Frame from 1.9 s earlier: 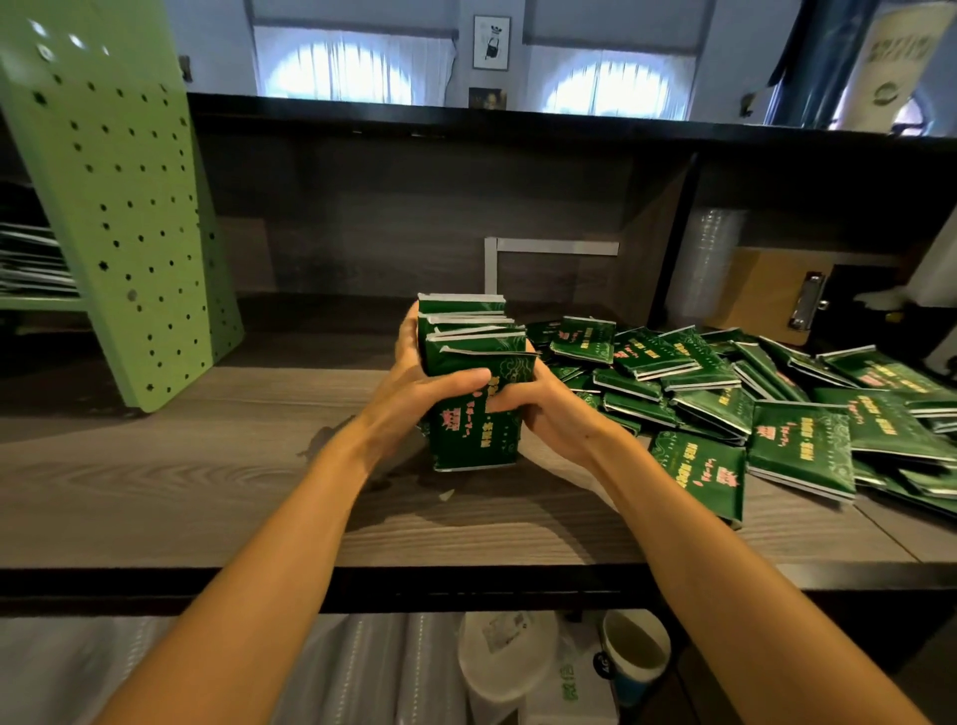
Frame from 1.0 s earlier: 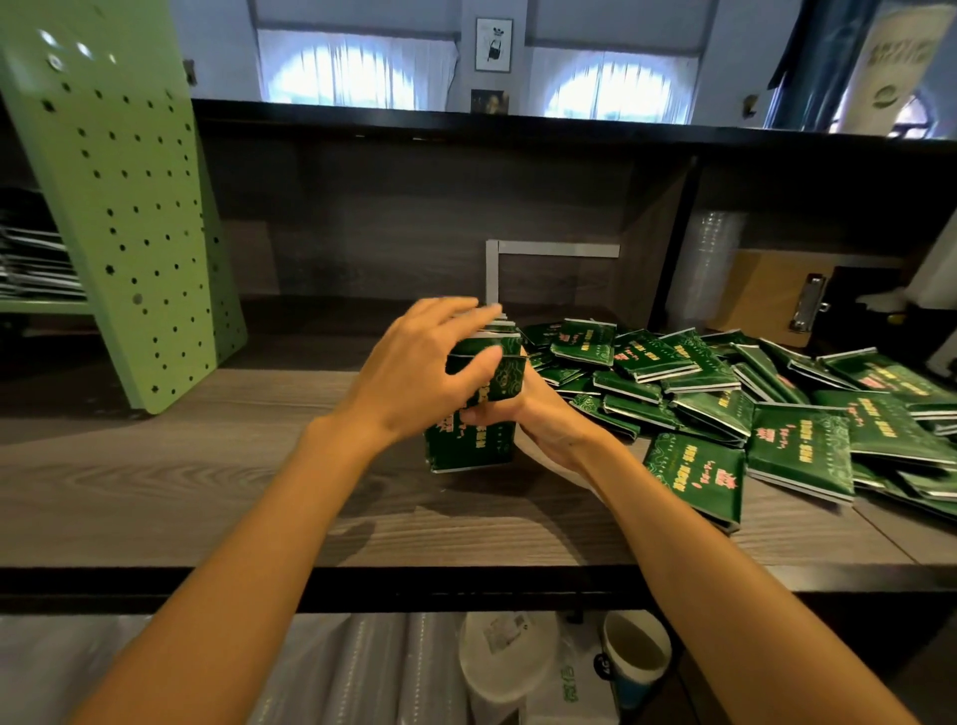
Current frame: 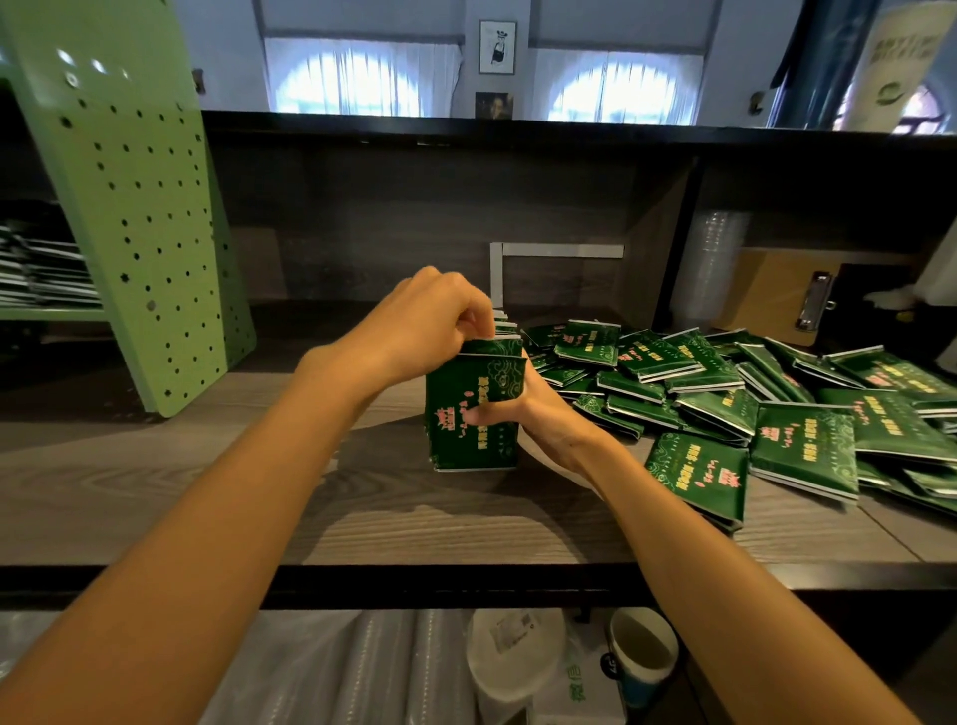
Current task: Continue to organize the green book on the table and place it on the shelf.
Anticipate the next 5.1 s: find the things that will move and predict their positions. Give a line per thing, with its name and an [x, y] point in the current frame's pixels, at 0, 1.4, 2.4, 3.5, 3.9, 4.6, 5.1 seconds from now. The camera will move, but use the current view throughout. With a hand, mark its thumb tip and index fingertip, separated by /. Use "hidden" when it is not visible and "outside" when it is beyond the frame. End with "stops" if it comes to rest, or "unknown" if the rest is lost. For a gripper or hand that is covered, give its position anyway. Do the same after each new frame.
stack of green packets: [476, 398] [482, 388] [224, 168] outside [1, 7] [30, 34] outside
left hand: [475, 319]/[495, 328] [482, 397]/[457, 348] [231, 118]/[202, 151] outside outside outside/[13, 1] outside
right hand: [469, 427]/[474, 357] [491, 431]/[487, 367] [235, 133]/[243, 167] [56, 39]/[53, 16] [65, 47]/[59, 24] [59, 45]/[58, 26] [97, 47]/[96, 38]

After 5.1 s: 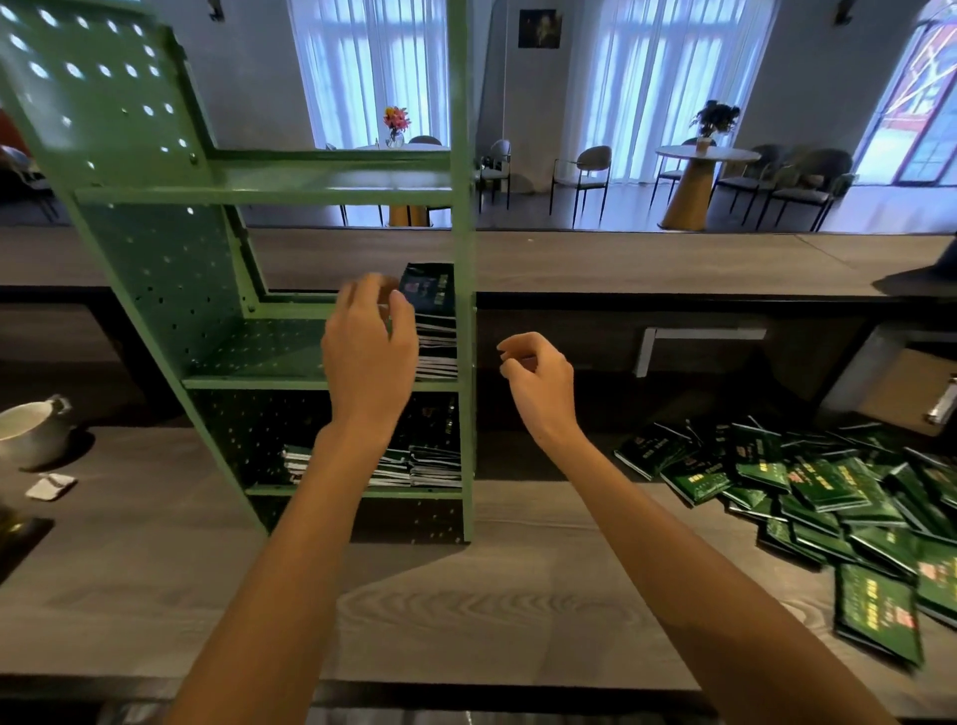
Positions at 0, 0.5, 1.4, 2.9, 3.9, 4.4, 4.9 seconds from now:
stack of green packets: hidden hidden hidden hidden hidden [729, 487] [769, 467]
green packet with yellow lettering: [878, 613] [878, 613] [839, 600] [736, 483] [749, 488] [735, 491] [772, 469]
green packet with yellow lettering: [650, 451] [650, 451] [650, 451] hidden [652, 496] hidden hidden
left hand: [389, 286]/[393, 282] [666, 453]/[653, 449] [817, 588]/[791, 566] [663, 472]/[645, 447] [676, 488]/[649, 475] [725, 491]/[686, 446] [691, 489]/[694, 464]
right hand: [506, 358]/[498, 345] [707, 487]/[705, 472] [862, 586]/[845, 565] [743, 485]/[739, 468] [750, 485]/[755, 484] [753, 477]/[739, 463] [773, 473]/[774, 462]

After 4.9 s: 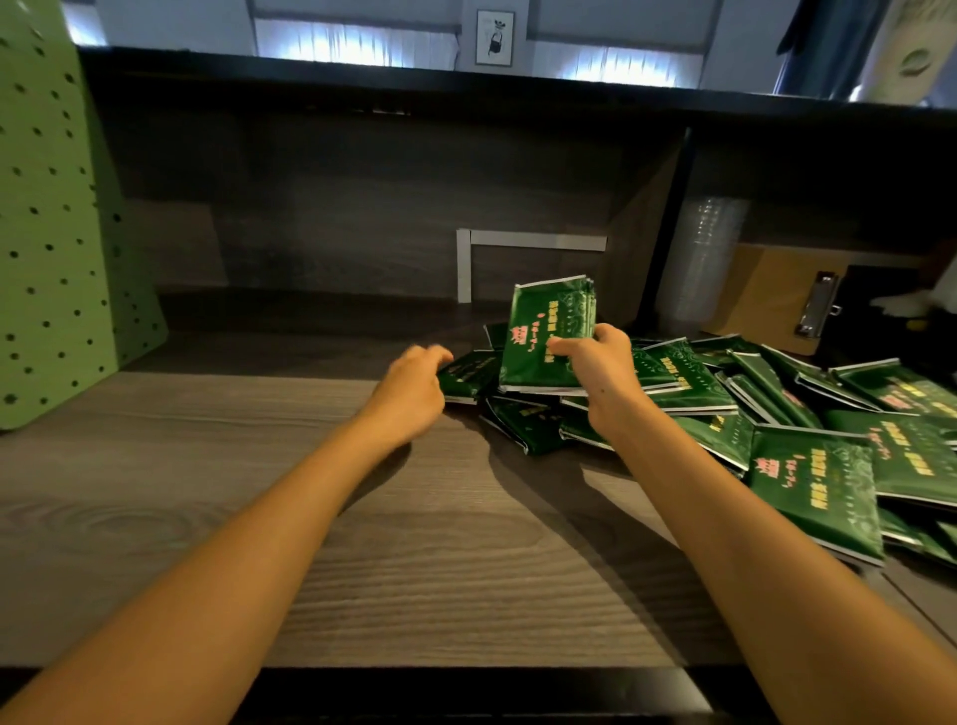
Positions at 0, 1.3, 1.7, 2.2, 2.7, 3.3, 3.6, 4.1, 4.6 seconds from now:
stack of green packets: [547, 336] [523, 338] [464, 359] [452, 371] [459, 377] [466, 375] [453, 379] [467, 366] [482, 373]
green packet with yellow lettering: [547, 335] [525, 337] hidden hidden hidden hidden hidden hidden hidden
green packet with yellow lettering: [468, 375] [459, 347] [458, 356] [448, 366] [459, 371] [467, 368] hidden hidden hidden
green packet with yellow lettering: [653, 369] [653, 369] [653, 369] [653, 369] [599, 369] [546, 311] [474, 355] [471, 356] [487, 366]
green packet with yellow lettering: [689, 377] [689, 377] [689, 377] [689, 377] [689, 377] [689, 377] [689, 377] [689, 377] [610, 397]
left hand: [431, 371]/[449, 343] [438, 316]/[444, 328] [441, 339]/[440, 345] [434, 344]/[452, 361] [465, 355]/[451, 363] [441, 351]/[435, 358] [416, 328]/[414, 345] [463, 348]/[433, 350] [478, 356]/[452, 358]
right hand: [549, 341]/[558, 333] [515, 338]/[513, 329] [477, 364]/[475, 345] [568, 338]/[586, 327] [580, 368]/[630, 335] [560, 320]/[563, 313] [485, 364]/[496, 357] [553, 340]/[544, 347] [577, 366]/[590, 362]

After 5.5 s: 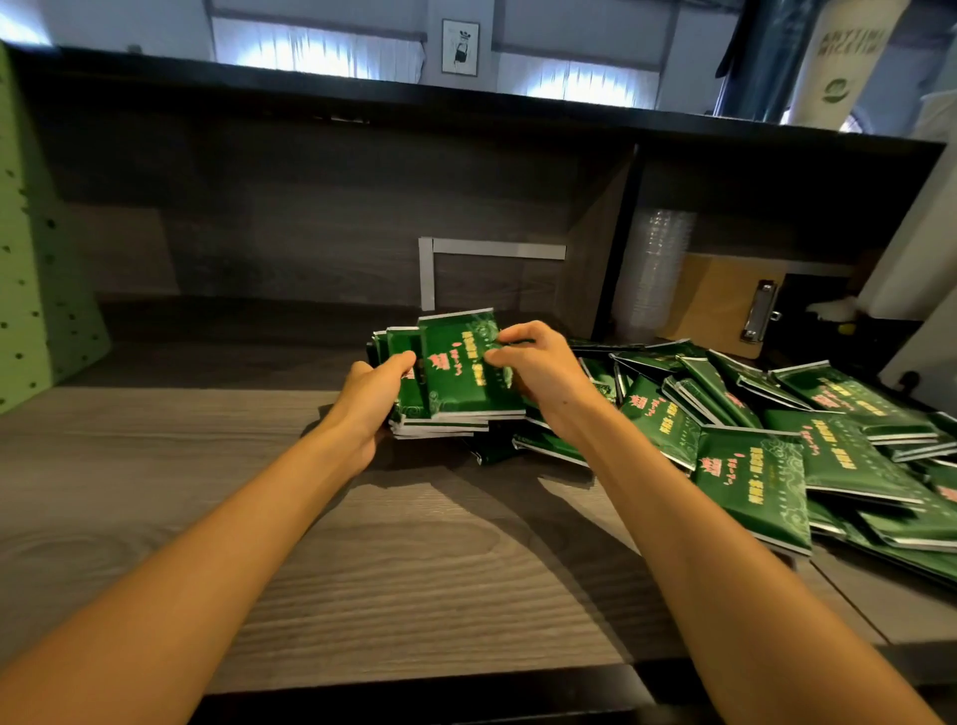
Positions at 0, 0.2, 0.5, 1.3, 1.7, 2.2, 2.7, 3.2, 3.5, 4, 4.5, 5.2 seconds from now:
stack of green packets: [426, 389] [435, 390] [431, 384] [423, 386] [427, 402] [433, 389] [432, 392] [429, 389] [429, 388] [432, 391] [431, 376] [407, 375]
green packet with yellow lettering: [470, 365] [448, 376] [437, 374] [426, 375] hidden hidden hidden hidden hidden hidden hidden hidden
green packet with yellow lettering: hidden [583, 402] [583, 402] [537, 382] [470, 352] [439, 369] [440, 374] [436, 371] [437, 369] [418, 374] hidden hidden
green packet with yellow lettering: hidden hidden hidden [557, 439] [557, 439] [557, 439] [555, 437] [546, 438] [543, 398] [478, 364] [439, 360] [406, 352]
green packet with yellow lettering: hidden hidden hidden hidden hidden hidden hidden hidden hidden hidden [510, 390] [485, 395]
left hand: [412, 358]/[411, 367] [401, 346]/[427, 363] [427, 370]/[435, 372] [420, 369]/[419, 372] [423, 365]/[429, 373] [431, 370]/[439, 370] [432, 369]/[430, 368] [426, 366]/[426, 365] [426, 367]/[425, 366] [434, 349]/[437, 364] [428, 353]/[440, 357] [401, 344]/[415, 356]
right hand: [483, 356]/[493, 342] [459, 359]/[476, 353] [495, 348]/[496, 347] [542, 367]/[562, 335] [484, 353]/[489, 328] [488, 338]/[502, 339] [506, 401]/[560, 360] [497, 406]/[562, 356] [560, 353]/[588, 326] [502, 348]/[521, 329] [507, 328]/[502, 332] [471, 401]/[489, 368]

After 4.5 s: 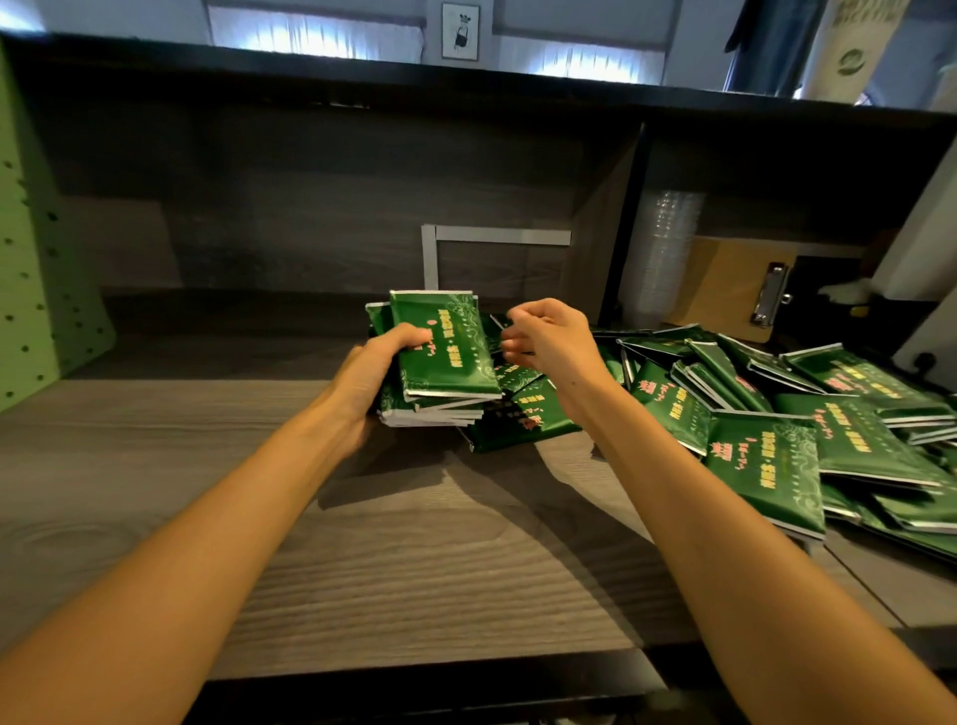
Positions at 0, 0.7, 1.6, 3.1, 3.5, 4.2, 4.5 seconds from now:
stack of green packets: [437, 363] [412, 363] [413, 372] [410, 351] [422, 357] [412, 367] [421, 370]
green packet with yellow lettering: [444, 345] [411, 338] [417, 349] hidden hidden hidden hidden
green packet with yellow lettering: [516, 377] [491, 382] [514, 390] [497, 323] [442, 364] [411, 375] [418, 381]
left hand: [433, 340]/[445, 344] [405, 332]/[420, 344] [410, 341]/[424, 354] [412, 330]/[379, 323] [395, 350]/[401, 313] [360, 255]/[414, 286] [354, 260]/[396, 279]
right hand: [513, 313]/[507, 318] [477, 388]/[494, 355] [515, 375]/[543, 355] [515, 327]/[508, 318] [449, 373]/[469, 330] [401, 413]/[428, 328] [410, 411]/[440, 323]

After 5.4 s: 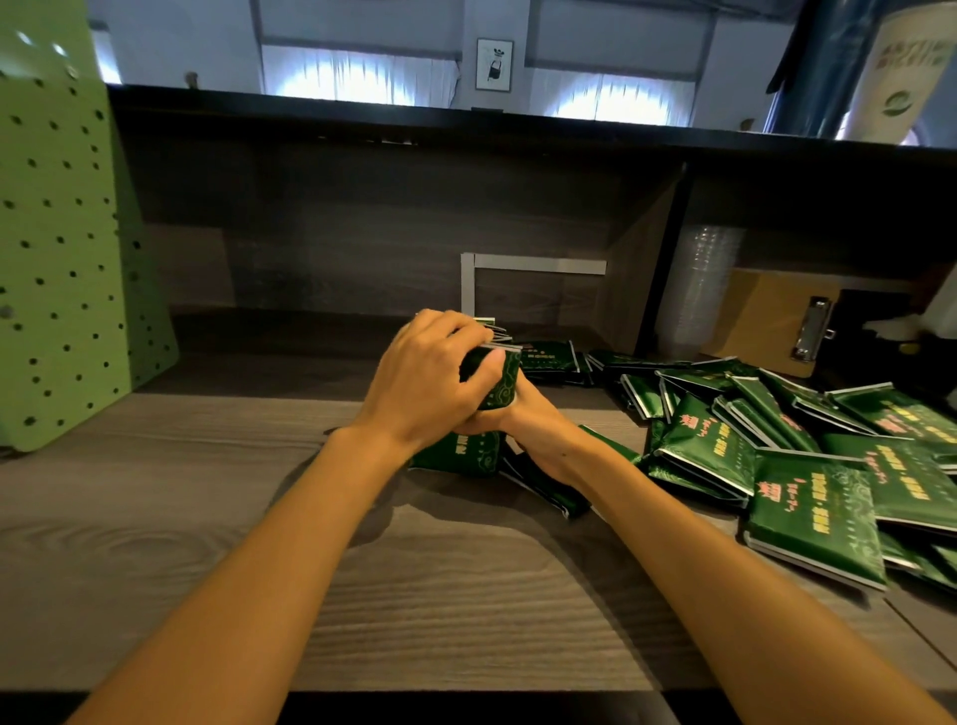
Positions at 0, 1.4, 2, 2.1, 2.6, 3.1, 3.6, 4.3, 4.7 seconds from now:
stack of green packets: [471, 404] [458, 378] [298, 105] [212, 90] outside outside outside outside outside
green packet with yellow lettering: [473, 419] [458, 382] [302, 92] [217, 76] outside outside outside outside outside
left hand: [499, 345]/[488, 336] [442, 330]/[433, 343] [265, 39]/[273, 128] [181, 14]/[198, 103] outside outside outside outside outside
right hand: [451, 433]/[460, 361] [451, 412]/[460, 369] [312, 64]/[320, 142] [245, 55]/[245, 143] outside outside outside outside outside

